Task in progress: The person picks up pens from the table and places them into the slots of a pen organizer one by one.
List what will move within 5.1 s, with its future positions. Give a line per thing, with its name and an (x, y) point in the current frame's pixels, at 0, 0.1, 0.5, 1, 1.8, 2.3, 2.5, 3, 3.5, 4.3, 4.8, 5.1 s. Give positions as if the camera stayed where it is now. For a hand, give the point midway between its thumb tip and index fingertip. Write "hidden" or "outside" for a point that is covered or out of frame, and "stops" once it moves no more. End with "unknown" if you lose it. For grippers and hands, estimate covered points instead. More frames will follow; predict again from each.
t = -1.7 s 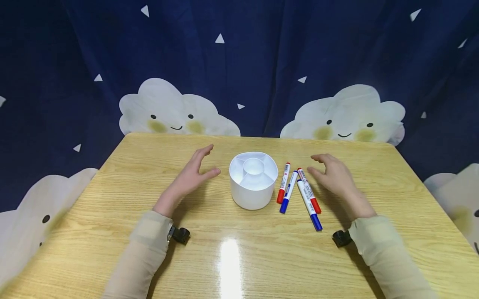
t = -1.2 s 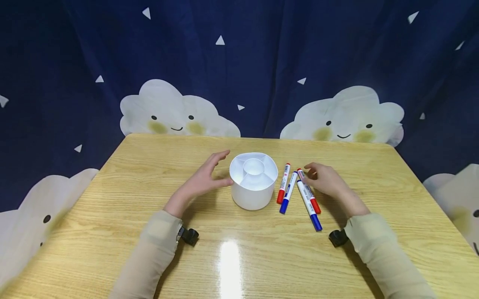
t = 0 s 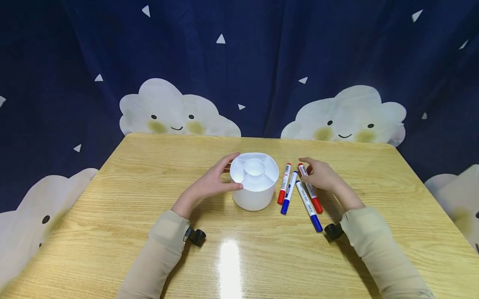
white marker with red cap: (311, 188) (310, 187) (308, 178) (305, 170) (296, 151) (292, 140) (290, 137) (282, 131) (273, 136) (265, 152) (262, 156) (262, 156)
right hand: (302, 168) (301, 168) (303, 158) (302, 149) (299, 129) (299, 120) (298, 117) (294, 112) (283, 118) (272, 135) (268, 146) (268, 146)

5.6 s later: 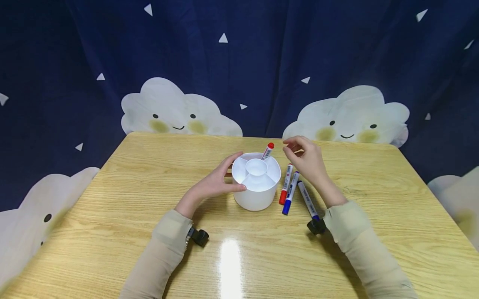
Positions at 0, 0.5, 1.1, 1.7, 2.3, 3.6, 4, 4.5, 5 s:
white marker with blue cap: (310, 205) (310, 205) (310, 205) (311, 207) (313, 203) (294, 166) (290, 157) (283, 145) (272, 140)
right hand: (286, 146) (295, 160) (300, 178) (300, 185) (303, 182) (289, 140) (288, 129) (286, 117) (280, 115)

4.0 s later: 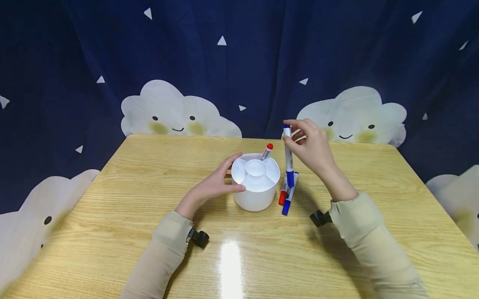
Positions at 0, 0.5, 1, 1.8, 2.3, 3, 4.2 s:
white marker with blue cap: (289, 157) (282, 145) (271, 140) (261, 163) (259, 170) stops
right hand: (286, 129) (284, 117) (278, 116) (268, 144) (266, 155) (274, 153) (295, 166)

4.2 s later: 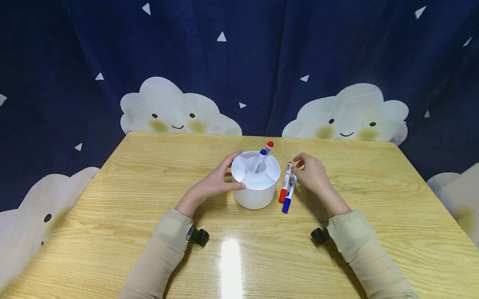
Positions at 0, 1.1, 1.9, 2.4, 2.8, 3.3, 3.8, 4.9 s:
white marker with blue cap: (290, 191) (291, 191) (296, 189) (296, 181) (297, 171) (300, 158) (299, 145) (282, 157)
right hand: (295, 164) (297, 172) (300, 169) (300, 158) (302, 146) (309, 131) (313, 120) (291, 138)

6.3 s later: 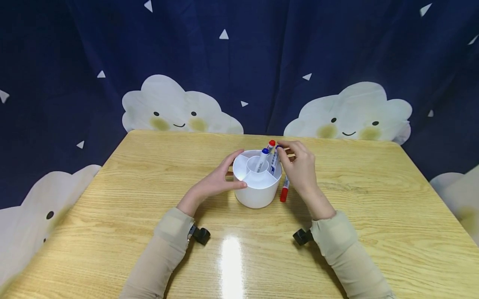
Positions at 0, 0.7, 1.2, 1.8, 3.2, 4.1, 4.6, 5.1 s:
white marker with red cap: (287, 183) (287, 183) (288, 181) (290, 183) (292, 168) (293, 154) (283, 156) (269, 165)
right hand: (280, 145) (291, 156) (291, 164) (296, 164) (297, 147) (303, 132) (293, 135) (279, 146)

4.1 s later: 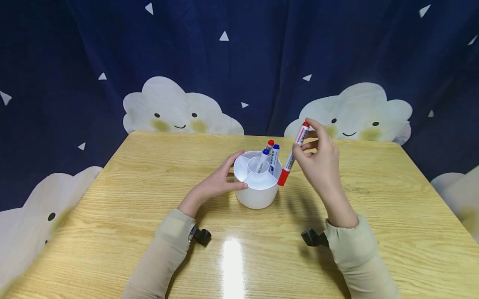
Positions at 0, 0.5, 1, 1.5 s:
white marker with red cap: (293, 154) (283, 156) (270, 166) (264, 179)
right hand: (303, 132) (294, 136) (279, 146) (272, 159)

